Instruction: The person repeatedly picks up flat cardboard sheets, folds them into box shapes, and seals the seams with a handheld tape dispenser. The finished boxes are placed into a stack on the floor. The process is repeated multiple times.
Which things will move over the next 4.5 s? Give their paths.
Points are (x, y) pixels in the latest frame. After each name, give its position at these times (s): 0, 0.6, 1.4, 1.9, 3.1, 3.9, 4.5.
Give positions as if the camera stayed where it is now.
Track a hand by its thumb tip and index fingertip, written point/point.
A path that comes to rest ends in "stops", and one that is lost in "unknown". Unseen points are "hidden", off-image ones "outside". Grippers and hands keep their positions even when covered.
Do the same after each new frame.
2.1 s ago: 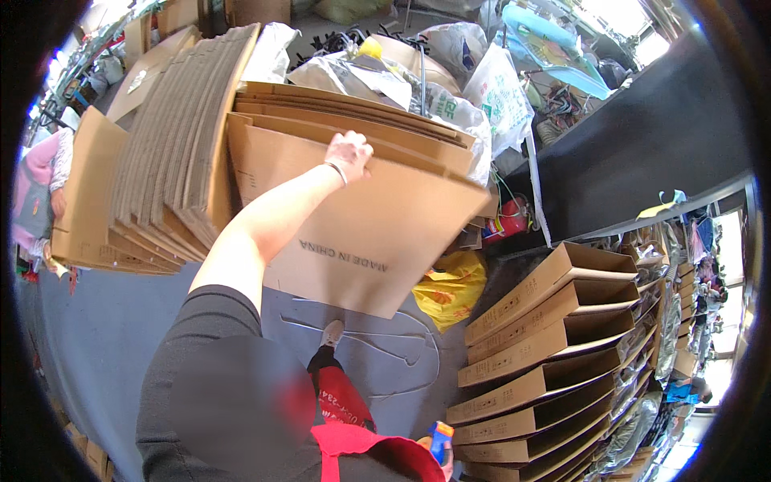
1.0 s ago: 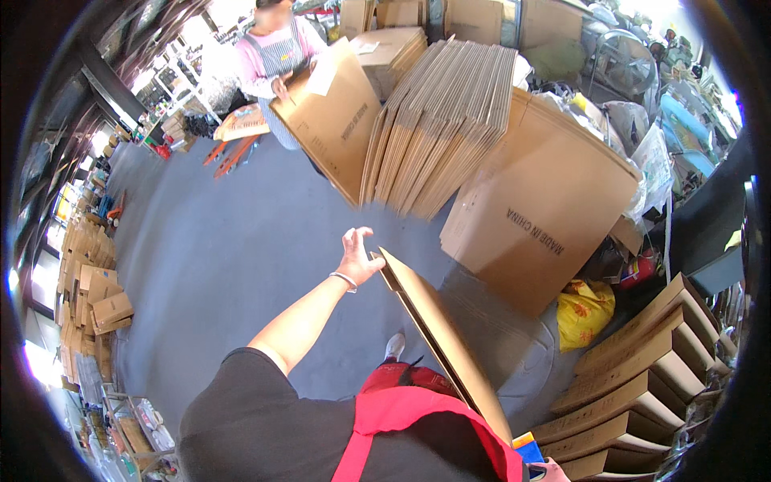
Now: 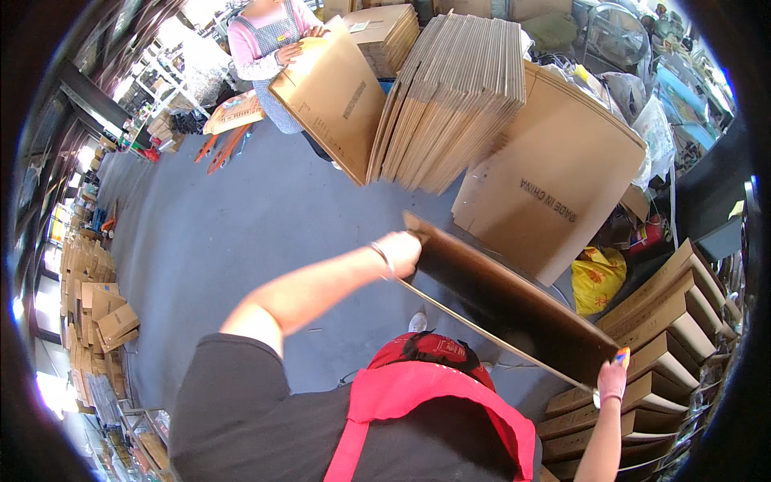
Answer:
blue and orange tape dispenser: (620, 359) (591, 343) (577, 200) (517, 275) (564, 332) (554, 352) (563, 336)
brown cardboard box: (506, 307) (477, 302) (477, 282) (454, 278) (481, 287) (506, 289) (510, 269)
left hand: (402, 261)/(401, 254) (394, 307)/(387, 280) (426, 280)/(445, 256) (402, 291)/(409, 278) (507, 325)/(547, 296) (568, 309)/(558, 306) (574, 293)/(572, 299)
right hand: (607, 367)/(608, 366) (579, 345)/(579, 343) (569, 248)/(572, 233) (508, 318)/(504, 300) (564, 353)/(575, 343) (559, 361)/(563, 355) (537, 368)/(579, 341)

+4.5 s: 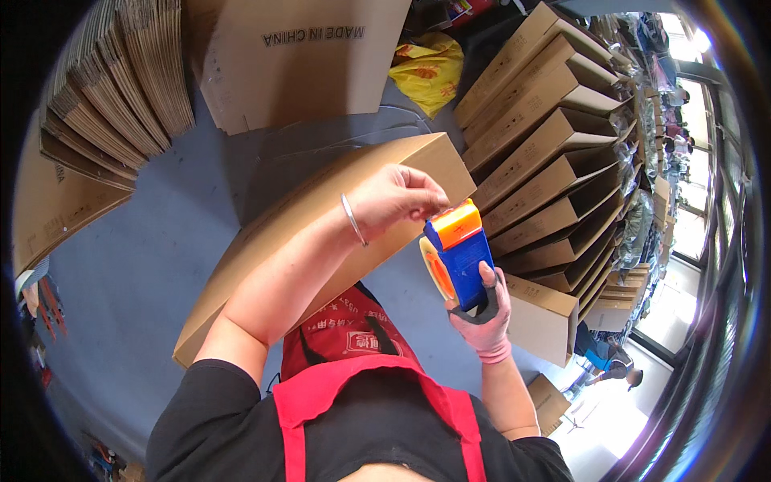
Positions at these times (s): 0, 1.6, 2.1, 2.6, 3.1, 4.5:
blue and orange tape dispenser: (458, 253) (445, 255) (410, 249) (513, 211) (488, 155) (493, 266)
brown cardboard box: (319, 229) (326, 254) (333, 251) (332, 263) (336, 249) (297, 236)
left hand: (441, 196)/(441, 201) (370, 244)/(386, 177) (373, 245)/(393, 180) (457, 181)/(465, 186) (422, 179)/(411, 180) (476, 208)/(475, 225)
right hand: (449, 306)/(489, 265) (441, 294)/(453, 257) (400, 249)/(406, 228) (541, 242)/(526, 211) (523, 160)/(497, 155) (494, 311)/(509, 277)

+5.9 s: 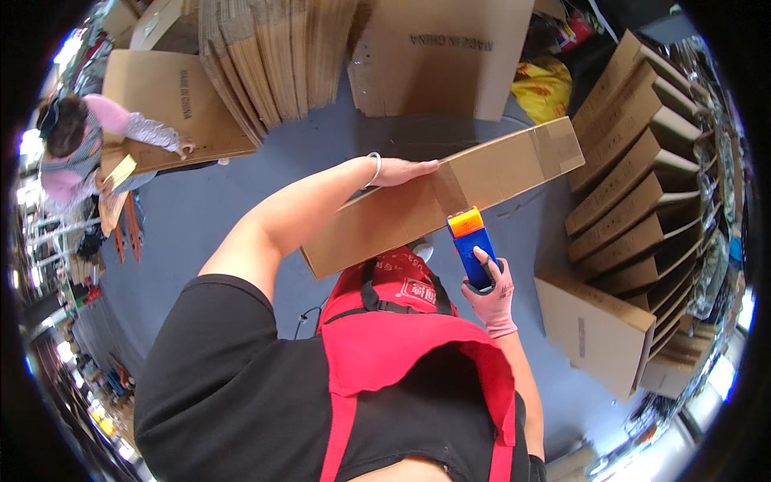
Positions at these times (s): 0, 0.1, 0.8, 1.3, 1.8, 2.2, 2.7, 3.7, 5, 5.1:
blue and orange tape dispenser: (473, 248) (472, 245) (458, 234) (401, 293) (387, 299) (386, 313) (396, 298) (391, 308) (370, 231) (369, 232)
brown cardboard box: (446, 193) (444, 189) (444, 189) (395, 201) (395, 201) (379, 216) (410, 210) (375, 248) (286, 280) (286, 280)
left hand: (437, 166)/(430, 175) (423, 197)/(419, 156) (412, 233)/(422, 176) (377, 247)/(376, 254) (338, 193)/(334, 200) (343, 193)/(338, 201) (355, 215)/(346, 218) (348, 257)/(333, 201) (326, 251)/(335, 240) (329, 248)/(335, 239)
right hand: (466, 284)/(476, 249) (466, 280)/(476, 245) (447, 235)/(457, 220) (393, 336)/(407, 300) (379, 338)/(386, 307) (376, 349)/(385, 322) (397, 331)/(398, 304) (390, 338)/(391, 310) (423, 240)/(374, 227) (422, 235)/(372, 227)

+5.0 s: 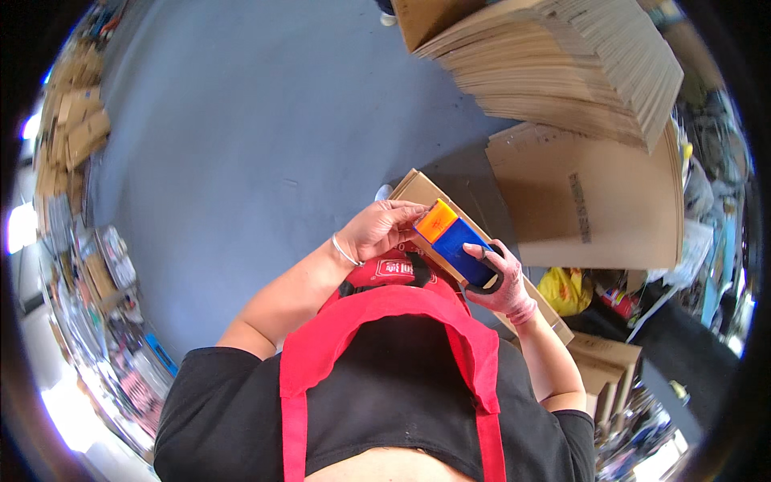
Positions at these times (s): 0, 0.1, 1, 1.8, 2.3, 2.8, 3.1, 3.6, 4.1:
blue and orange tape dispenser: (457, 243) (455, 243) (464, 235) (469, 230) (565, 215) (535, 326) (504, 374) (452, 442) (308, 385)
brown cardboard box: (488, 259) (488, 259) (488, 259) (440, 226) (478, 277) (530, 369) (497, 355) (517, 410) (483, 400)
left hand: (415, 206)/(428, 211) (416, 207)/(425, 208) (402, 164)/(389, 150) (447, 189)/(431, 168) (434, 246)/(456, 174) (485, 360)/(521, 343) (510, 302)/(497, 298) (436, 430)/(459, 424) (468, 418)/(494, 438)
right hand: (467, 289)/(466, 249) (471, 287)/(465, 247) (476, 280)/(473, 234) (474, 253)/(472, 214) (575, 221)/(586, 193) (538, 338)/(544, 337) (507, 382)/(507, 383) (443, 459)/(447, 447) (300, 381)/(306, 388)

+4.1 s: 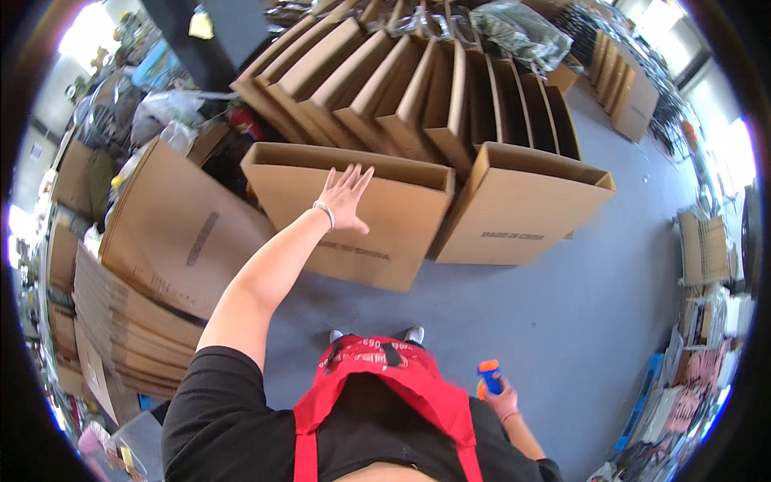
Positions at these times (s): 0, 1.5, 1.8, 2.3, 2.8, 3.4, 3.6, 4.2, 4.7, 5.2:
blue and orange tape dispenser: (489, 380) (537, 377) (525, 387) (508, 317) (372, 267) (304, 214) (306, 211) (236, 92) (272, 247) (232, 275)
brown cardboard box: (349, 217) (523, 243) (553, 224) (507, 225) stops
brown cardboard box: (187, 235) (187, 235) (187, 235) (187, 235) (187, 235) (186, 229) (185, 232) (194, 248) (228, 292) (240, 346)
left hand: (363, 226)/(366, 167) (512, 243)/(505, 237) (550, 212)/(551, 200) (361, 263)/(355, 249) (183, 250)/(177, 250) (151, 191)/(137, 190) (156, 197)/(139, 190) (164, 216)/(161, 218) (200, 281)/(195, 281) (154, 379)/(148, 384)
right hand: (484, 394)/(496, 376) (534, 378)/(544, 373) (518, 387)/(529, 383) (501, 328)/(509, 314) (376, 281)/(376, 259) (301, 211)/(308, 202) (301, 213)/(309, 201) (246, 117)/(234, 96) (292, 267)/(277, 254) (242, 281)/(246, 282)

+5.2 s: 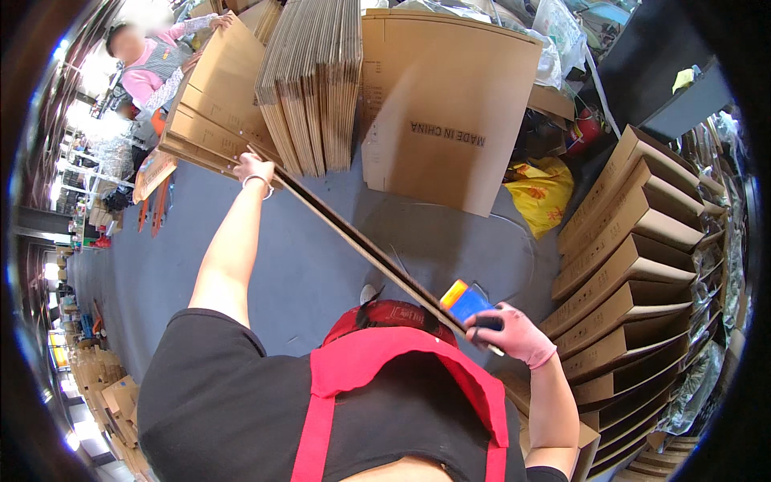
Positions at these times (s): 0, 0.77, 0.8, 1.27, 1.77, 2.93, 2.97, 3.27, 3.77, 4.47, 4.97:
blue and orange tape dispenser: (472, 308) (554, 335) (564, 337) (553, 269) hidden (432, 271) (431, 273) (420, 282) (404, 278) (491, 299) (482, 257)
brown cardboard box: (361, 247) (377, 266) (378, 274) (413, 276) (404, 291) (394, 272) (394, 273) (398, 282) (370, 271) (368, 263) (370, 276)
left hand: (265, 163)/(254, 156) (220, 240)/(230, 210) (218, 249)/(229, 215) (304, 322)/(303, 290) (307, 302)/(302, 276) (319, 319)/(321, 299) (319, 315)/(319, 289) (332, 298)/(359, 273) (306, 318)/(315, 288) (385, 285)/(409, 248) (391, 288)/(412, 253)
right hand: (474, 338)/(471, 328) (551, 340)/(556, 333) (563, 340)/(567, 331) (512, 274)/(532, 268) (512, 289)/(514, 289) (434, 320)/(430, 301) (431, 322)/(425, 305) (422, 324)/(408, 306) (389, 306)/(411, 281) (503, 304)/(498, 287) (494, 276)/(485, 258)

